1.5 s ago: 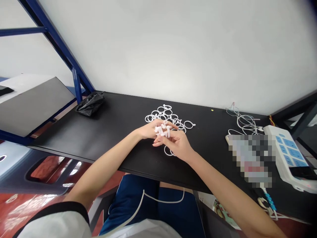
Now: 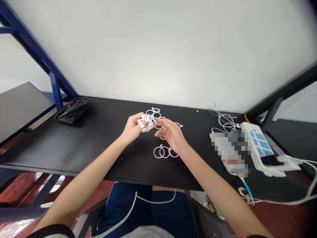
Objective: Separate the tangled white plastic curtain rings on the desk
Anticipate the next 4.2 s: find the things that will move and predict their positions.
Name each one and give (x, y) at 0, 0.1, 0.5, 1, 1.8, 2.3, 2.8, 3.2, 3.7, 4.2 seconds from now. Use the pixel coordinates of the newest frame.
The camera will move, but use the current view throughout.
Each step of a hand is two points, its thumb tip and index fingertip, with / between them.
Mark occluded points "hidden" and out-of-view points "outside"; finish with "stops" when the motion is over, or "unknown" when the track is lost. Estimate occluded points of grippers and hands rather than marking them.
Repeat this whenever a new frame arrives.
bunch of white curtain rings: (147, 124) (142, 123) (116, 122) (111, 125) (111, 128) stops
white curtain ring: (158, 153) (158, 153) (158, 153) (158, 153) (158, 153) (155, 144) (159, 138) (152, 130) (153, 129) (150, 128)
white curtain ring: (164, 152) (164, 152) (164, 152) (164, 152) (164, 152) (169, 153) (162, 133) (154, 130) (154, 129) (151, 128)
white curtain ring: (174, 152) (174, 152) (174, 152) (174, 152) (176, 147) (173, 153) (164, 132) (155, 130) (155, 129) (152, 128)
left hand: (150, 121)/(146, 125) (147, 120)/(143, 124) (118, 124)/(115, 119) (111, 130)/(110, 126) (124, 138)/(122, 127) (157, 141)/(157, 142) (164, 137)/(162, 131) (154, 132)/(156, 122) (157, 123)/(157, 121) (157, 122)/(158, 115)
right hand: (164, 119)/(159, 122) (168, 117)/(163, 119) (160, 125)/(158, 127) (180, 142)/(178, 143) (178, 145)/(178, 147) (175, 148)/(172, 149) (162, 134)/(163, 129) (166, 135)/(171, 132) (168, 135)/(168, 137) (162, 138)/(163, 142)

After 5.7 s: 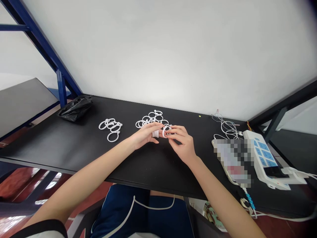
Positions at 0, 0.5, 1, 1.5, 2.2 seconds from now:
white curtain ring: (167, 131) (160, 136) (167, 135) (169, 138) (165, 137)
left hand: (163, 127)/(165, 127) (167, 137)/(167, 128) (161, 143)/(168, 151) (161, 137)/(155, 146) (164, 135)/(169, 132)
right hand: (170, 136)/(165, 139) (170, 137)/(165, 140) (168, 143)/(164, 142) (166, 141)/(166, 138) (159, 145)/(163, 138)

